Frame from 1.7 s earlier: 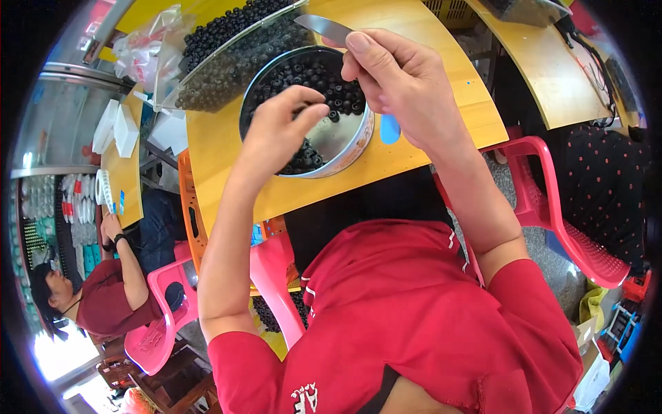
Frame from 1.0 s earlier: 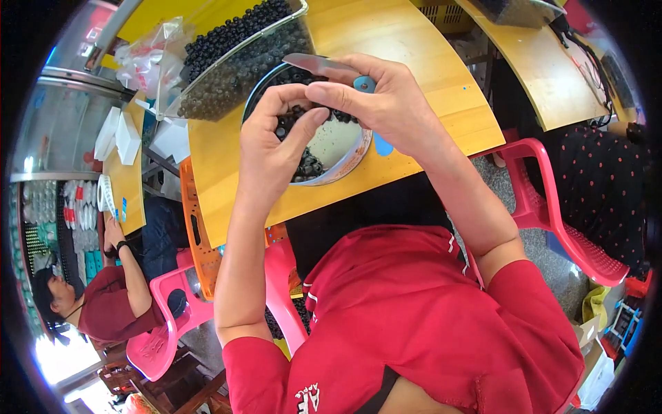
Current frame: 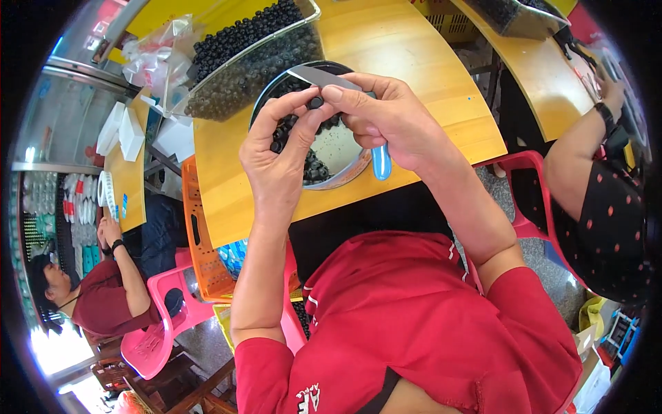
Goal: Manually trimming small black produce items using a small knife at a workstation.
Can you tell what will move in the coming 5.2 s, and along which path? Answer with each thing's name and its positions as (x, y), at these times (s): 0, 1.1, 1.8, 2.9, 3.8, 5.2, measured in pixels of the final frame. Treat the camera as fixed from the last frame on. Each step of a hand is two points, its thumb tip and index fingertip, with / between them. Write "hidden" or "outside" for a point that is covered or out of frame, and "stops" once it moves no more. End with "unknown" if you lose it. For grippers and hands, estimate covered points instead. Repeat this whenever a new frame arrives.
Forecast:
small knife with blue handle: (362, 95) (370, 88) (370, 89) (353, 104) (364, 104) (371, 81)
small round black fruit: (314, 102) hidden (324, 113) (306, 109) (280, 142) hidden
left hand: (320, 115)/(312, 94) (322, 108)/(330, 94) (321, 122)/(319, 110) (300, 117)/(302, 105) (265, 157)/(273, 144) (315, 170)/(319, 161)
right hand: (335, 91)/(319, 88) (333, 93)/(326, 70) (335, 97)/(324, 74) (330, 100)/(313, 95) (353, 85)/(327, 81) (365, 54)/(353, 76)

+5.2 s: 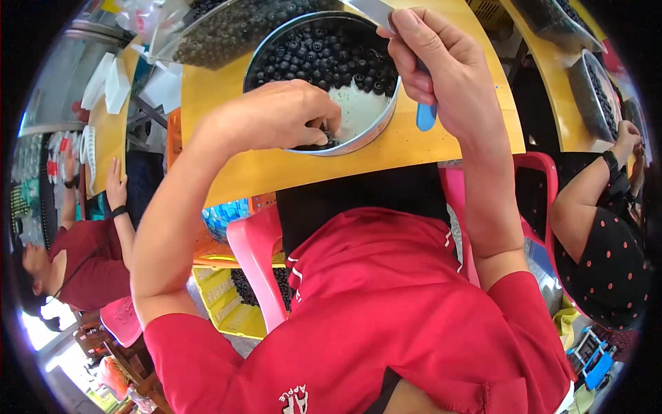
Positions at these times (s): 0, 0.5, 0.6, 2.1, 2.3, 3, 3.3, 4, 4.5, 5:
small knife with blue handle: (409, 41) (406, 41) (406, 39) (417, 34) (414, 44) (372, 42) (371, 38) (406, 77) (392, 80) (419, 78)
left hand: (317, 132)/(323, 123) (331, 96)/(335, 90) (337, 108)/(336, 100) (351, 136)/(352, 130) (350, 113)/(344, 101) (326, 64)/(319, 43) (282, 61)/(265, 36) (84, 141)/(82, 128) (84, 143)/(84, 131) (137, 157)/(145, 136)
right hand: (409, 9)/(387, 31) (406, 19)/(384, 34) (409, 18)/(386, 34) (398, 22)/(384, 30) (393, 32)/(379, 41) (331, 36)/(339, 43) (335, 29)/(338, 40) (390, 5)/(387, 25) (375, 1)/(371, 21) (418, 7)/(412, 26)

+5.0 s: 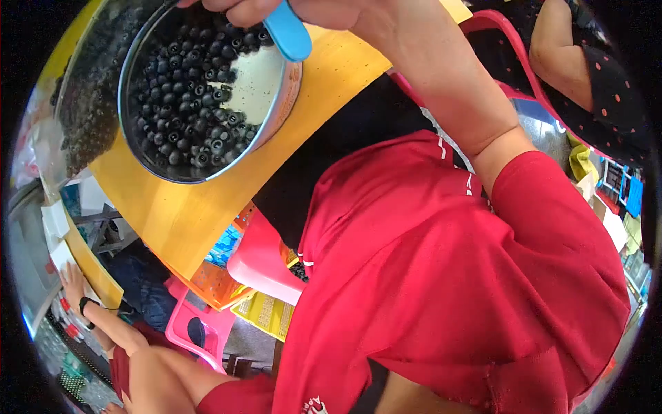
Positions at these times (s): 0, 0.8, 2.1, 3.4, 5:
small knife with blue handle: (271, 10) (189, 24) (182, 50) outside (177, 17)
small round black fruit: hidden (151, 85) (144, 112) hidden hidden
left hand: (121, 287)/(112, 265) (164, 94)/(146, 79) (141, 128)/(126, 110) (240, 67)/(227, 56) (108, 91)/(121, 67)
right hand: outside (138, 62)/(141, 58) (153, 71)/(145, 87) outside (129, 64)/(130, 53)

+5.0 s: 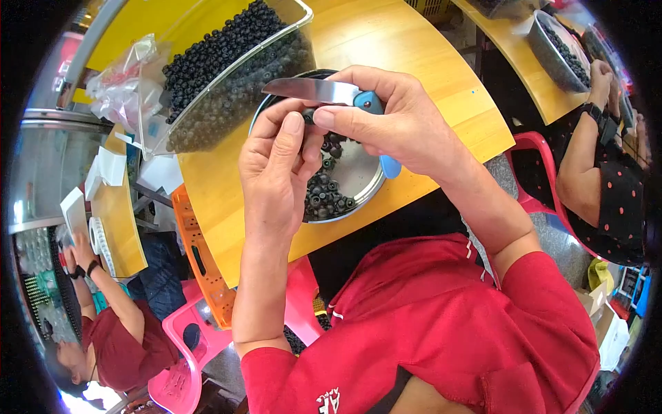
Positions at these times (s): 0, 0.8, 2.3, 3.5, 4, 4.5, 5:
small knife with blue handle: (360, 100) (361, 101) (352, 117) (350, 112) (409, 71) (408, 74) (398, 77)
small round black fruit: (309, 116) (307, 129) (297, 136) (299, 126) hidden hidden hidden
left hand: (288, 111)/(300, 99) (304, 136)/(307, 116) (295, 144)/(298, 123) (296, 137)/(293, 114) (323, 106)/(334, 108) (350, 133)/(344, 131) (342, 154)/(338, 141)
right hand: (321, 111)/(314, 97) (326, 116)/(313, 109) (332, 113)/(330, 139) (332, 110)/(313, 113) (398, 50)/(369, 52) (401, 57)/(371, 57) (388, 66)/(361, 68)

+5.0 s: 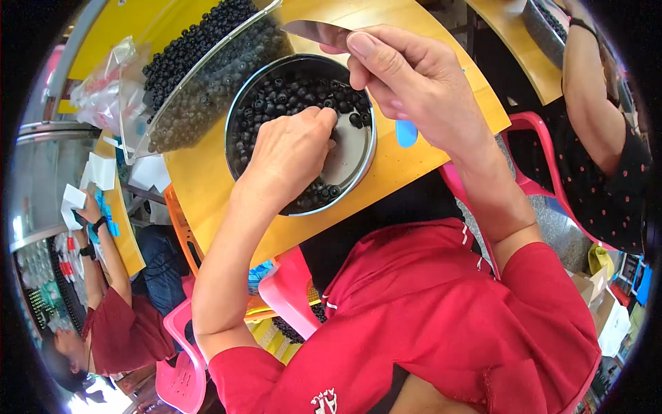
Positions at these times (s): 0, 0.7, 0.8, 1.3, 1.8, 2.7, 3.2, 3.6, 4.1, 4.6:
small knife with blue handle: (374, 56) (331, 92) (329, 92) (319, 97) (325, 95) (317, 96) (313, 104) (318, 104) (379, 48) (384, 53)
left hand: (326, 141)/(320, 128) (304, 136)/(277, 109) (302, 138)/(278, 109) (302, 138)/(287, 113) (301, 131)/(292, 108) (288, 145)/(272, 119) (265, 133)/(260, 112) (268, 135)/(258, 114) (306, 99)/(312, 103) (343, 111)/(338, 102)
right hand: (361, 44)/(333, 49) (297, 108)/(278, 93) (294, 110)/(276, 95) (286, 118)/(266, 98) (294, 116)/(276, 95) (287, 110)/(265, 108) (300, 106)/(268, 94) (305, 103)/(271, 96) (380, 27)/(342, 19) (379, 38)/(344, 32)

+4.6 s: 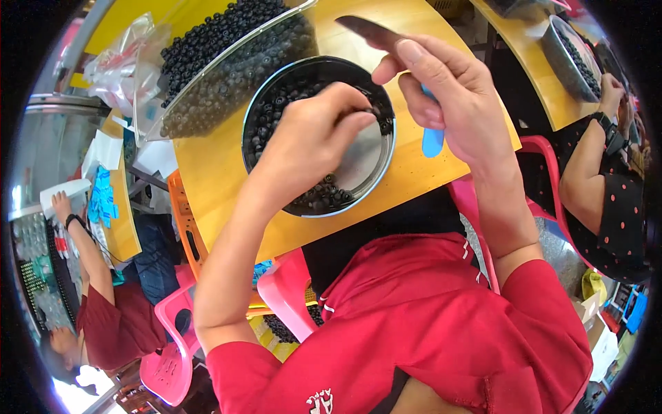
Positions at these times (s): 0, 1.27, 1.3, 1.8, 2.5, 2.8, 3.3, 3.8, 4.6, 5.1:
small knife with blue handle: (417, 66) (368, 90) (369, 90) (367, 83) (373, 82) (361, 92) (360, 95) (364, 82) (415, 73) (382, 88)
small round black fruit: hidden (310, 100) (311, 100) (310, 96) (313, 98) (302, 111) (305, 126) hidden hidden hidden
left hand: (366, 116)/(362, 108) (307, 115)/(302, 89) (307, 114)/(301, 88) (315, 104)/(317, 82) (320, 107)/(315, 81) (310, 124)/(299, 100) (320, 134)/(314, 113) (212, 106)/(243, 113) (341, 114)/(342, 94) (321, 106)/(314, 77)
right hand: (414, 51)/(380, 40) (335, 92)/(319, 68) (336, 93)/(319, 69) (334, 83)/(317, 73) (338, 81)/(317, 69) (329, 94)/(305, 80) (320, 111)/(302, 96) (343, 79)/(319, 79) (389, 64)/(365, 71) (346, 91)/(323, 89)

